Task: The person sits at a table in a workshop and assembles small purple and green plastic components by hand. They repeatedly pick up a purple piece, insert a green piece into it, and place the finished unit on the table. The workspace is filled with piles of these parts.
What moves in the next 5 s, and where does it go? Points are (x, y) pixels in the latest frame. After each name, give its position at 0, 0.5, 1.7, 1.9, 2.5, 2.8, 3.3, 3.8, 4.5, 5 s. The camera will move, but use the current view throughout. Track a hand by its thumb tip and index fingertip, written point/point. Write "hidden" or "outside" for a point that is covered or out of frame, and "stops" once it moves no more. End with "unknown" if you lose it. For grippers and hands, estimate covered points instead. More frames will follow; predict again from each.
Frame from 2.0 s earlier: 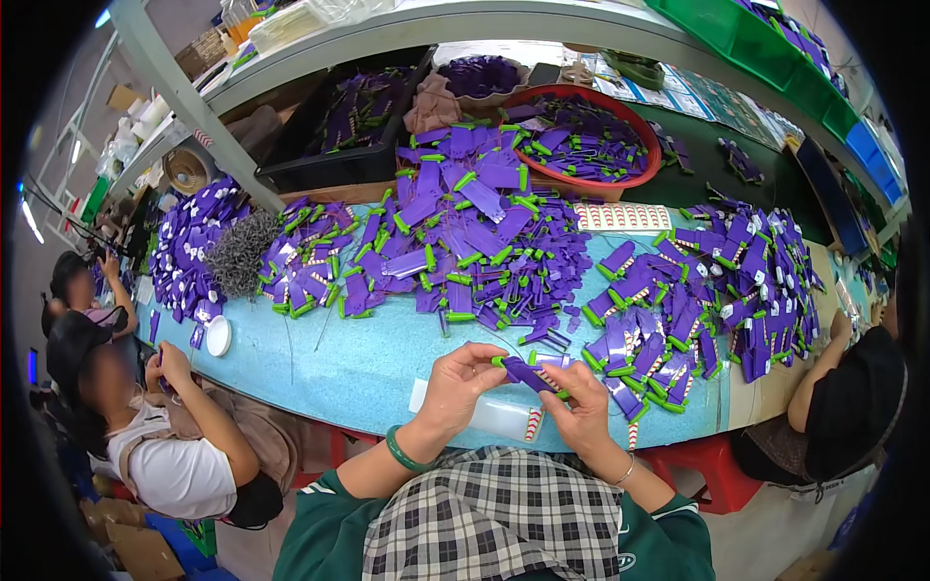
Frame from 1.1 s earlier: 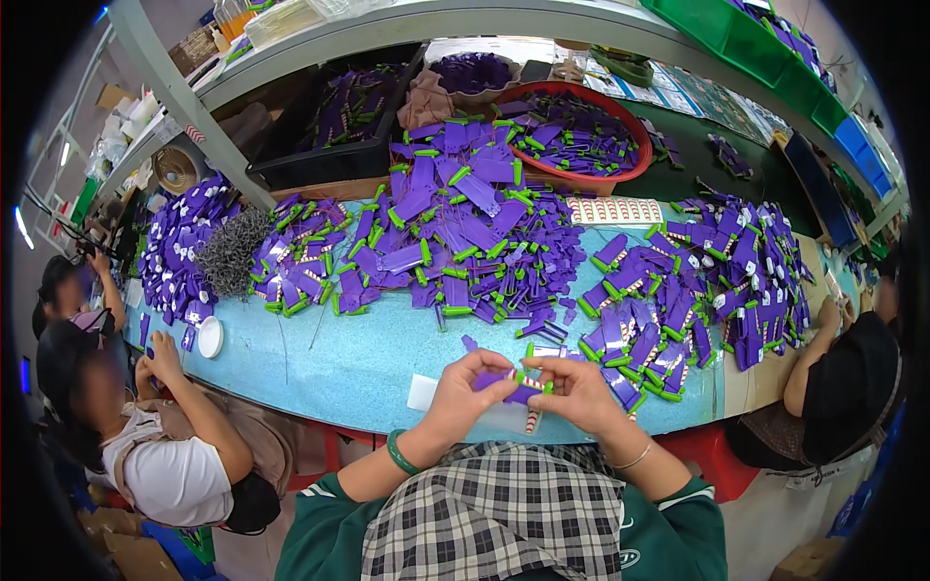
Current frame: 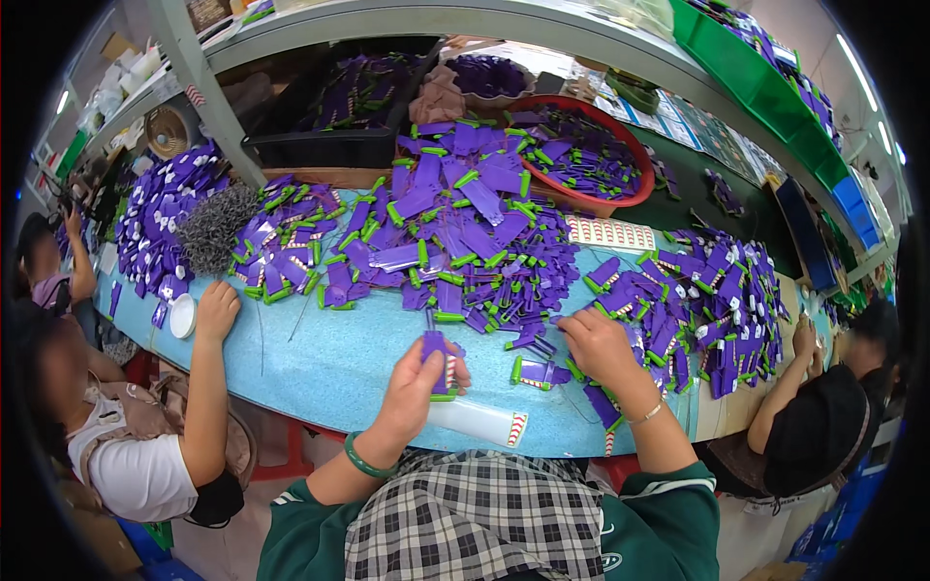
purple plastic body with green end: (437, 363) (496, 396) hidden hidden hidden hidden hidden hidden hidden hidden
purple plastic body with green end: (449, 299) (449, 299) (430, 314) (427, 316) (489, 387) (491, 393) (482, 374) (487, 375) (490, 384) (500, 404)
red striped sticker: (516, 430) (516, 430) (516, 430) (516, 430) (504, 428) (512, 411) (511, 386) (507, 383) (510, 397) (500, 403)
left hand: (444, 355)/(454, 349) (503, 404)/(501, 395) (429, 314)/(421, 296) (419, 343)/(420, 324) (487, 407)/(492, 394) (503, 415)/(509, 403) (490, 387)/(493, 367) (489, 393)/(502, 363) (507, 407)/(513, 388) (495, 386)/(516, 419)
right hand: (572, 333)/(564, 327) (514, 391)/(515, 383) (515, 427)/(522, 412) (515, 426)/(520, 414) (508, 416)/(512, 410) (525, 405)/(528, 395) (505, 398)/(514, 389) (502, 398)/(509, 395) (511, 397)/(522, 405) (486, 415)/(494, 385)

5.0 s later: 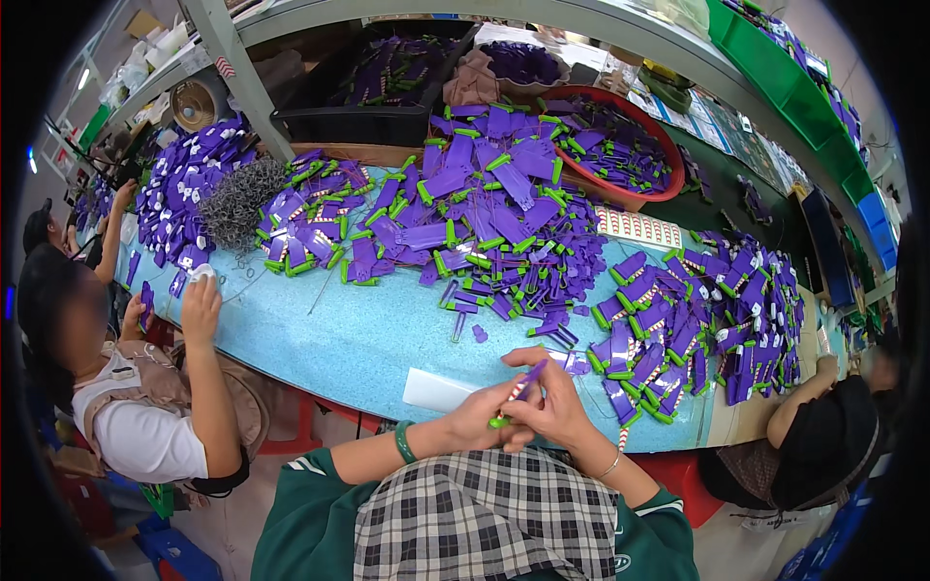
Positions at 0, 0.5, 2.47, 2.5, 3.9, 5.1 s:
purple plastic body with green end: (520, 391) (507, 391) (545, 361) (540, 364) (501, 388) (511, 355)
red striped sticker: (520, 389) (522, 384) (559, 356) (555, 359) (519, 386) hidden
small green-tipped purple insert: hidden hidden (450, 294) (451, 293) (521, 386) hidden
left hand: (515, 373)/(533, 407) (508, 391)/(505, 383) (464, 333)/(453, 322) (461, 334)/(452, 323) (510, 399)/(513, 391) (513, 361)/(517, 363)
right hand: (504, 401)/(515, 372) (550, 364)/(531, 345) (547, 379)/(544, 348) (544, 384)/(539, 350) (522, 409)/(524, 378) (548, 362)/(543, 349)

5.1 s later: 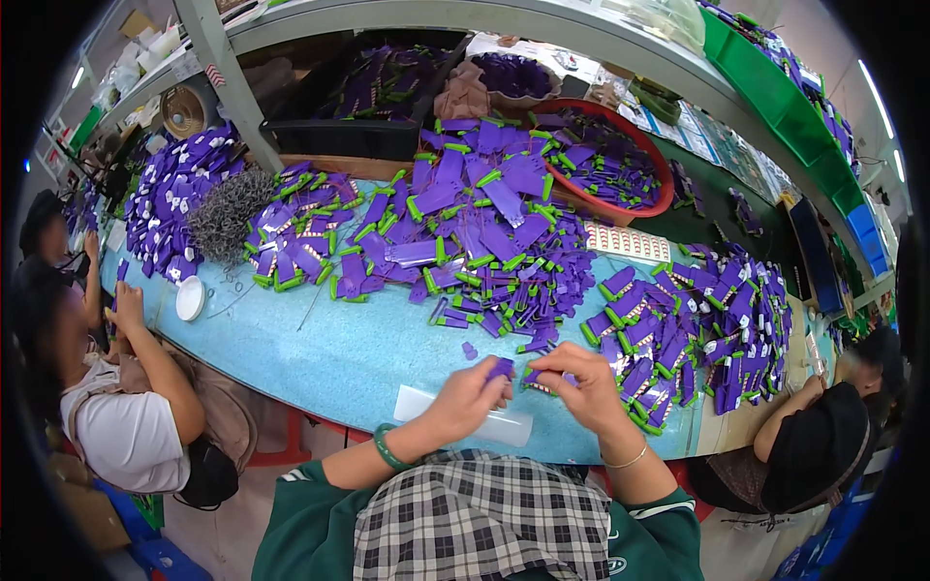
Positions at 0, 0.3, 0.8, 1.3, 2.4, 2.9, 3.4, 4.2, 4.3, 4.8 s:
purple plastic body with green end: (501, 372) (512, 392) (511, 407) hidden hidden hidden hidden hidden hidden hidden
purple plastic body with green end: (414, 253) (414, 253) (414, 253) (418, 251) (461, 332) (405, 335) (433, 339) (481, 358) (472, 366) (461, 390)
sheet of red striped stickers: (628, 243) (628, 243) (628, 243) (628, 243) (628, 243) (628, 243) (628, 243) (536, 392) (536, 399) (530, 401)
left hand: (503, 378)/(507, 380) (514, 408)/(508, 395) (522, 413)/(521, 411) (414, 266)/(407, 246) (453, 340)/(457, 323) (408, 342)/(406, 326) (441, 353)/(441, 334) (493, 369)/(505, 371) (490, 381)/(495, 376) (485, 400)/(481, 397)
right hand: (539, 379)/(534, 367) (523, 393)/(532, 371) (520, 400)/(529, 396) (558, 414)/(566, 387) (586, 502)/(582, 498) (561, 390)/(560, 378) (670, 303)/(661, 294) (558, 410)/(555, 396) (527, 432)/(529, 416) (489, 404)/(501, 397)

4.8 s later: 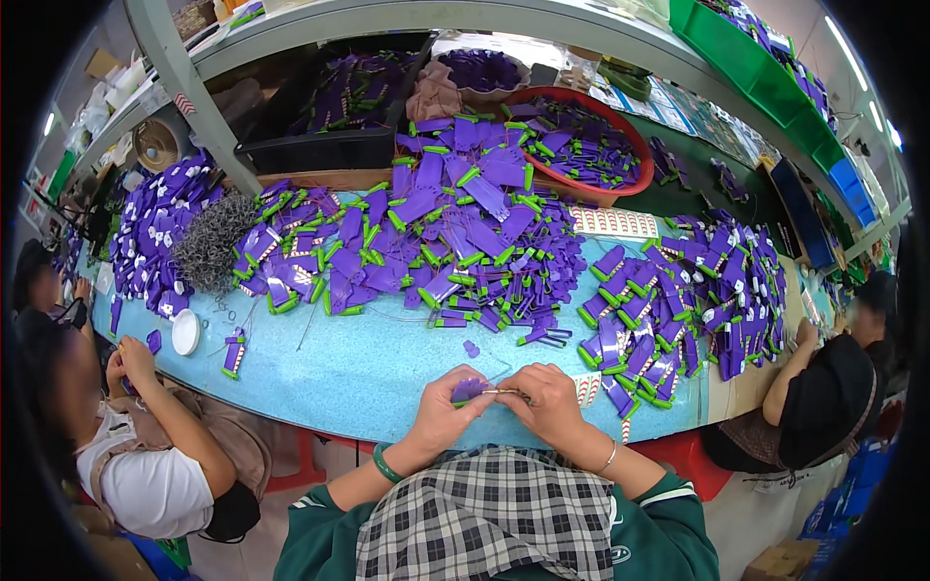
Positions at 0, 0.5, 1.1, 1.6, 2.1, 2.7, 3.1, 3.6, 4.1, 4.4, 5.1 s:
purple plastic body with green end: (468, 389) (426, 370) (439, 386) (433, 367) (447, 375) (453, 372) (465, 360) (473, 367) (477, 376) (479, 387) (474, 402)
sheet of red striped stickers: (538, 391) (509, 383) (549, 407) (532, 441) (523, 428) (508, 403) stops
red striped sticker: hidden hidden hidden hidden (486, 373) (490, 376) (494, 377) (496, 378) (500, 385) (495, 391) (491, 398)
left hand: (493, 396)/(488, 393) (451, 374)/(447, 372) (459, 390)/(459, 393) (442, 378)/(443, 358) (467, 386)/(464, 384) (482, 380)/(478, 389) (472, 370)/(478, 348) (480, 385)/(488, 353) (495, 398)/(500, 372) (480, 389)/(504, 386) (472, 401)/(472, 400)
right hand: (497, 399)/(508, 391) (620, 413)/(634, 410) (471, 398)/(472, 385) (474, 397)/(475, 396) (493, 370)/(493, 354) (510, 369)/(514, 350) (493, 386)/(500, 382) (493, 389)/(501, 385) (499, 389)/(512, 392) (484, 407)/(496, 364) (501, 380)/(489, 374)

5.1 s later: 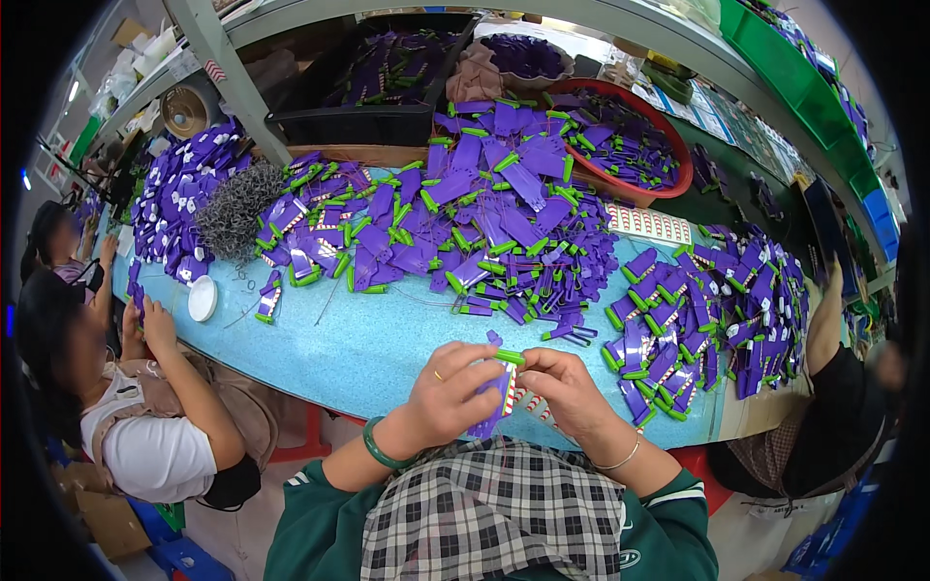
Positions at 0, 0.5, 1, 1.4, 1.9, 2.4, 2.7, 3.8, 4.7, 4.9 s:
purple plastic body with green end: (494, 395) (511, 422) (548, 391) (582, 370) (547, 368) (546, 394) (524, 419) (404, 342) (519, 393) (581, 387)
red striped sticker: (510, 392) (527, 421) (572, 391) (602, 368) (559, 365) (563, 394) (536, 413) (418, 349) (563, 386) (593, 393)
small green-tipped purple insert: hidden hidden hidden hidden (529, 374) (518, 381) (533, 413) hidden hidden hidden
left hand: (491, 393)/(491, 393) (495, 419)/(501, 421) (542, 397)/(540, 385) (542, 356)/(546, 348) (527, 384)/(533, 365) (517, 390)/(521, 377) (524, 419)/(531, 406) (408, 332)/(421, 331) (526, 397)/(528, 402) (508, 359)/(507, 340)
right hand: (522, 374)/(511, 367) (502, 389)/(504, 411) (553, 397)/(558, 381) (589, 386)/(589, 366) (554, 386)/(543, 374) (562, 411)/(558, 387) (545, 428)/(537, 406) (515, 341)/(510, 336) (524, 385)/(530, 383) (593, 354)/(595, 351)

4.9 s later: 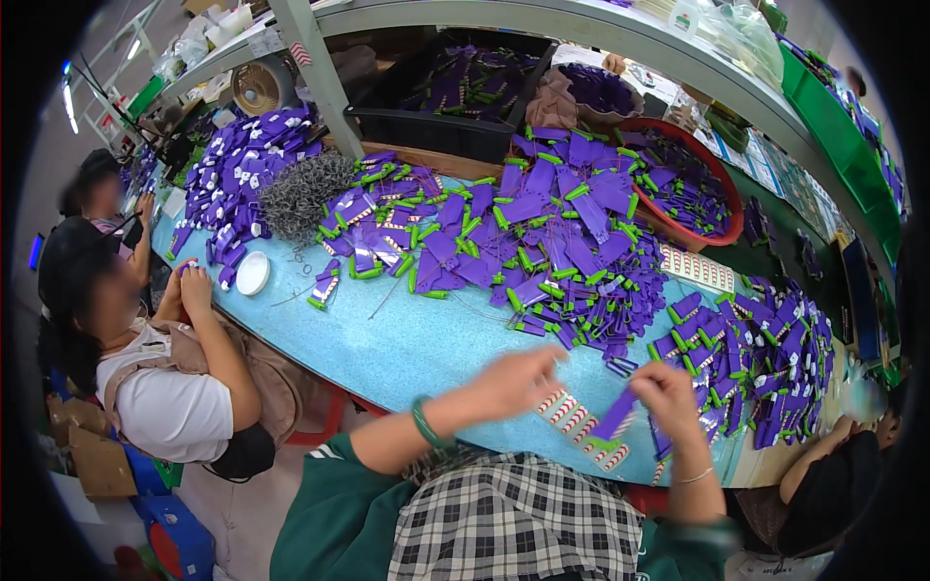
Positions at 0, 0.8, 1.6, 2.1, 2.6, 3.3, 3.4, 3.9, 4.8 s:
purple plastic body with green end: hidden (498, 333) (533, 382) (550, 377) (549, 381) (554, 407) (558, 411) (547, 407) (559, 423)
red striped sticker: hidden (546, 414) (555, 398) (570, 390) (567, 394) (558, 411) (558, 409) hidden hidden
left hand: (554, 379)/(555, 361) (499, 327)/(507, 311) (553, 400)/(554, 402) (549, 396)/(565, 370) (550, 408)/(567, 375) (557, 392)/(570, 416) (558, 390)/(570, 423) (558, 414)/(553, 398) (543, 420)/(546, 422)
right hand: (632, 386)/(634, 383) (552, 407)/(555, 400) (571, 394)/(579, 385) (561, 401)/(566, 396) (559, 403)/(565, 398) (549, 413)/(563, 384) (544, 416)/(558, 383) (590, 391)/(570, 374) (569, 442)/(563, 468)

